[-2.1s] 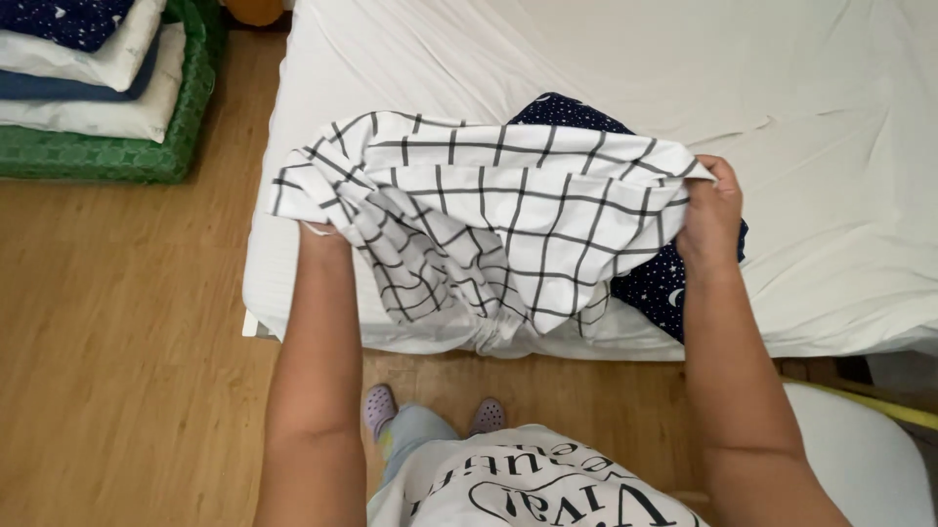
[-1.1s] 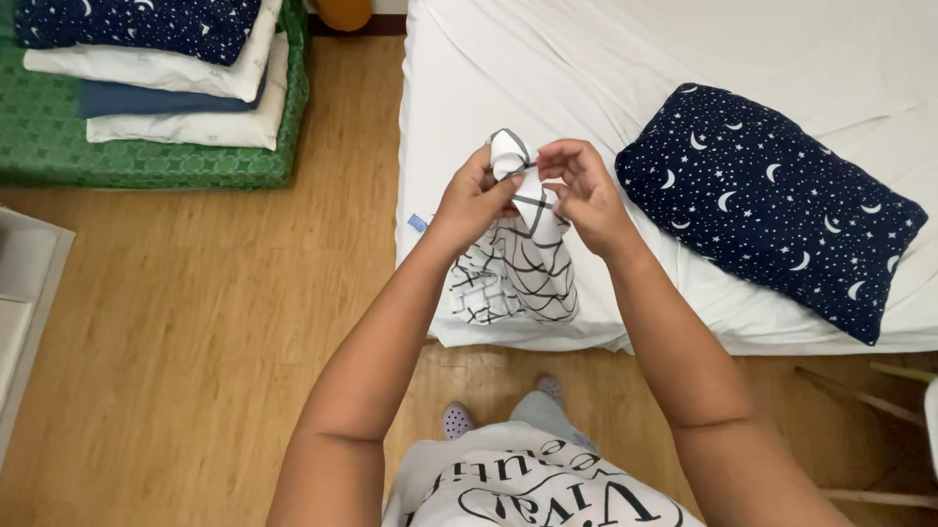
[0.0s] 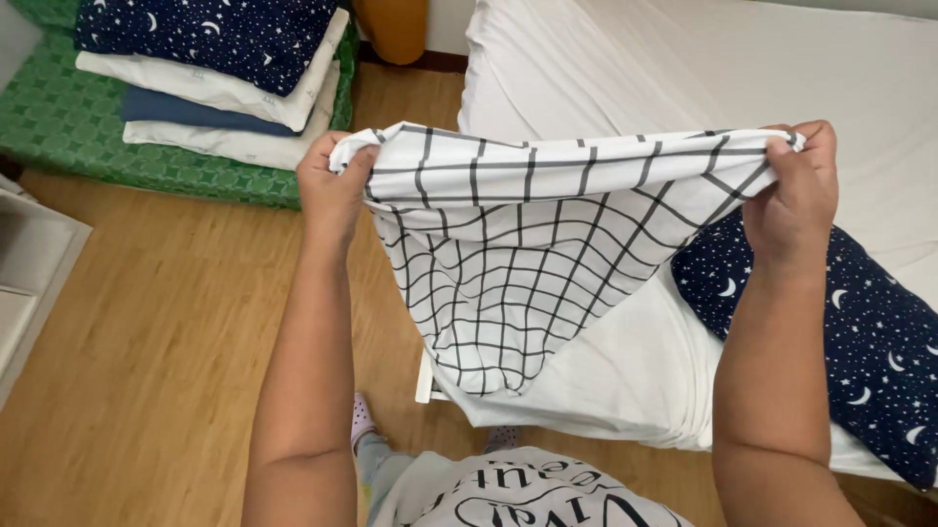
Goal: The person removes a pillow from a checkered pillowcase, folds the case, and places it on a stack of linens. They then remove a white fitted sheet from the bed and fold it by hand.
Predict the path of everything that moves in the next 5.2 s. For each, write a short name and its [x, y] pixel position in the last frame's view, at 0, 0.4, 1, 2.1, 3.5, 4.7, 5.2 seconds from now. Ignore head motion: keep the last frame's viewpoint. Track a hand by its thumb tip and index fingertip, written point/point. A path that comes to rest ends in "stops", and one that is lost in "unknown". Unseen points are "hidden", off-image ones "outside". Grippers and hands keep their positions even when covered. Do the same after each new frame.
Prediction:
white checkered pillowcase: [520, 234] [441, 195] [373, 132] [385, 68] [384, 17] outside outside
left hand: [373, 145]/[364, 147] [260, 68]/[265, 90] [227, 66]/[222, 94] [435, 23]/[449, 26] outside outside outside
right hand: [778, 146]/[790, 145] [666, 131]/[687, 128] [642, 56]/[645, 67] [433, 27]/outside outside/[488, 2] outside outside

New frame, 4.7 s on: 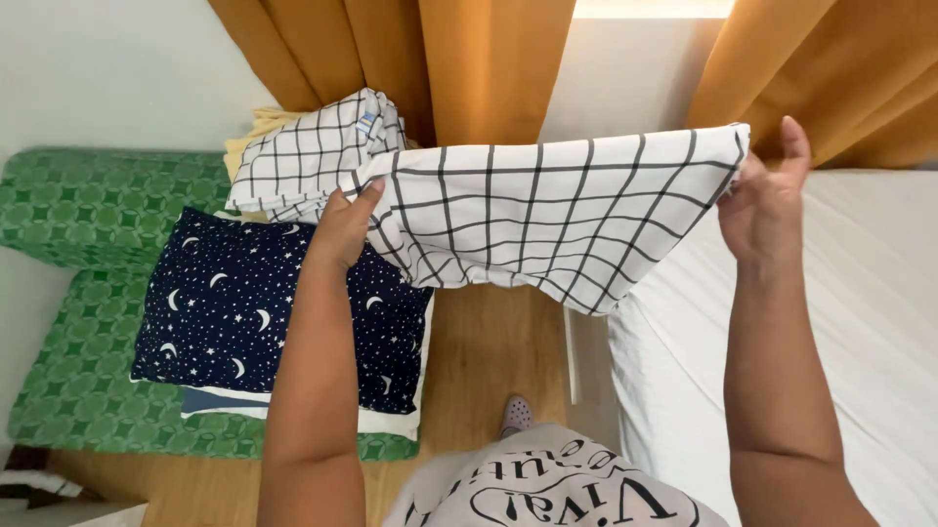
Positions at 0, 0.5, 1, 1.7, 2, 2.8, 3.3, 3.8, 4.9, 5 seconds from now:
white checkered pillowcase: [550, 212] [517, 219] [471, 193] [405, 167] [394, 201] [319, 137] [330, 136] [371, 169] stops
left hand: [379, 180]/[387, 174] [369, 165]/[342, 201] [251, 135]/[268, 146] [399, 184]/[381, 118] [385, 191]/[404, 153] [221, 102]/[209, 77] [400, 198]/[407, 184] [468, 240]/[474, 203] outside outside
right hand: [740, 163]/[784, 124] [652, 180]/[651, 142] [632, 124]/[639, 125] [428, 108]/[428, 114] [392, 161]/[395, 115] [334, 29]/[318, 20] [442, 118]/[435, 115] [508, 192]/[500, 189] outside outside

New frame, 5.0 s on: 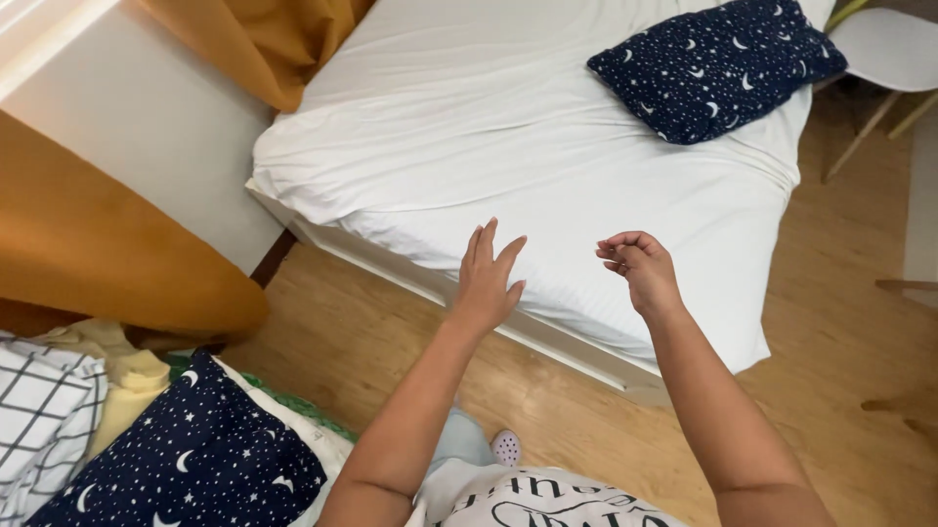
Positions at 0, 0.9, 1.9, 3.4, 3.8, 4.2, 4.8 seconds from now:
navy moon-and-star pillow: [718, 70] [718, 70] [718, 70] [686, 129] [662, 187] [613, 222] [512, 224]
left hand: [520, 285]/[522, 240] [607, 197]/[616, 155] [666, 141]/[663, 106] [609, 148]/[541, 177] [611, 165]/[570, 126] [602, 188]/[584, 127] [419, 265]/[415, 243]
right hand: [620, 248]/[615, 241] [701, 167]/[695, 164] [661, 105]/[680, 100] [715, 220]/[717, 216] [694, 155]/[703, 126] [706, 157]/[708, 160] [641, 197]/[629, 171]

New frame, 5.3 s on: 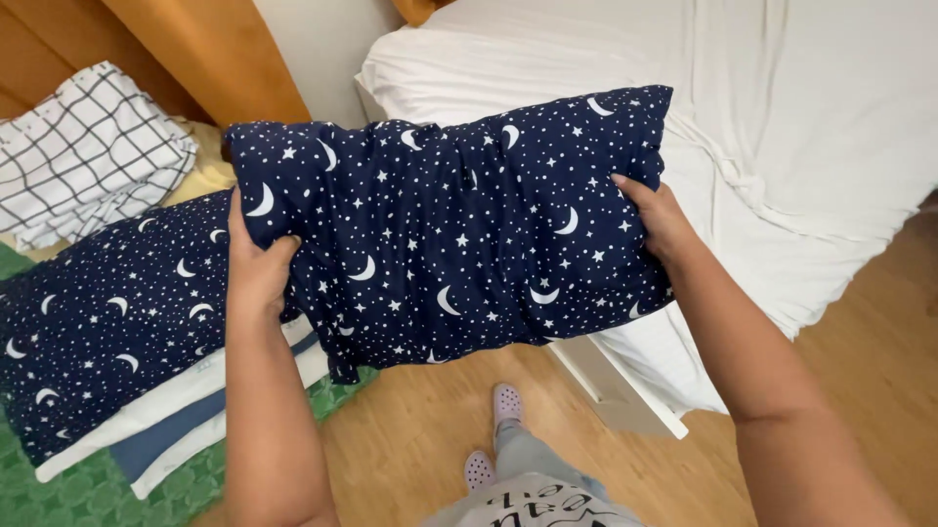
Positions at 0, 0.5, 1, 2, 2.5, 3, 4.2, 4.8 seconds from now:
navy moon-and-star pillow: [462, 234] [373, 277] [272, 285] [181, 302] [197, 302] [178, 307] [152, 304] [152, 304]
left hand: [296, 240]/[250, 177] [190, 304]/[133, 261] [37, 341]/outside [135, 284]/[92, 259] [167, 291]/[125, 265] [156, 253]/[104, 221] [423, 161]/[400, 107] [419, 127]/[413, 81]
right hand: [618, 178]/[608, 179] [470, 200]/[475, 195] [346, 200]/[350, 196] [143, 298]/[141, 237] [172, 311]/[179, 259] [197, 277]/[190, 233] [473, 148]/[498, 111] [482, 111]/[506, 79]

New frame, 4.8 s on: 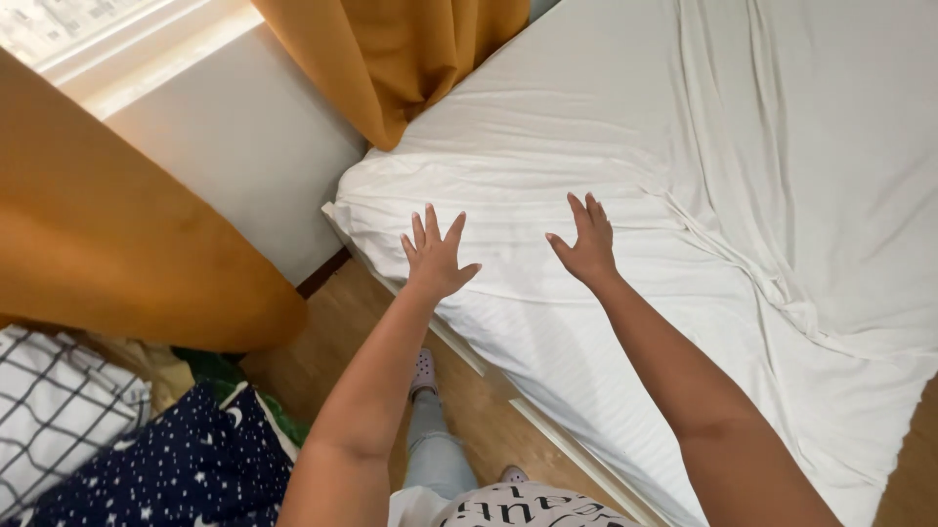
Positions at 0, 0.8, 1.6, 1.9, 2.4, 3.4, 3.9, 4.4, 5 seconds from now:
white fitted sheet: [711, 227] [711, 227] [711, 227] [711, 227] [642, 193] [661, 199] [672, 201] [662, 203] [593, 154]
left hand: [478, 271]/[461, 215] [428, 231]/[419, 193] [439, 222]/[431, 193] [442, 221]/[431, 199] [428, 217]/[428, 209] [492, 182]/[501, 179] [504, 139]/[528, 165] [483, 149]/[501, 144] [373, 151]/[372, 151]
right hand: [547, 238]/[570, 197] [488, 207]/[511, 172] [481, 202]/[510, 170] [476, 197]/[500, 172] [475, 200]/[492, 179] [503, 206]/[507, 186] [501, 173]/[507, 160] [560, 171]/[584, 130] [539, 177]/[573, 128]

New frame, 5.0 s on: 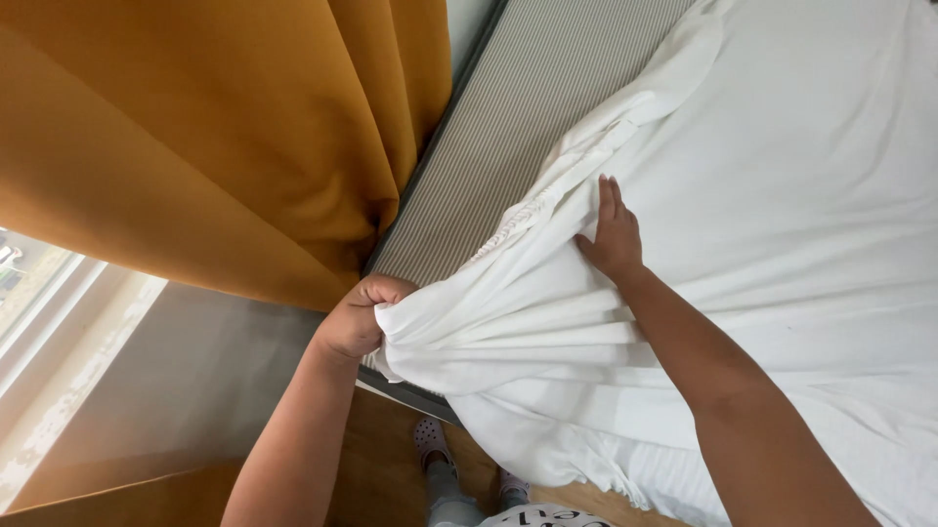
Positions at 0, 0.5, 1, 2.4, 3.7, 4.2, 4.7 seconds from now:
white fitted sheet: [733, 263] [758, 283] [788, 330] [679, 365] [633, 315] [545, 238] [503, 216]
left hand: [412, 319]/[412, 322] [468, 281]/[484, 255] [675, 239]/[633, 224] [542, 216]/[542, 177] [514, 251]/[461, 166] [504, 196]/[509, 177] [465, 191]/[474, 174]
right hand: [577, 240]/[606, 176] [635, 195]/[641, 179] [622, 328]/[651, 304] [628, 206]/[611, 203] [721, 195]/[701, 190] [574, 180]/[572, 139] [512, 340]/[507, 278]

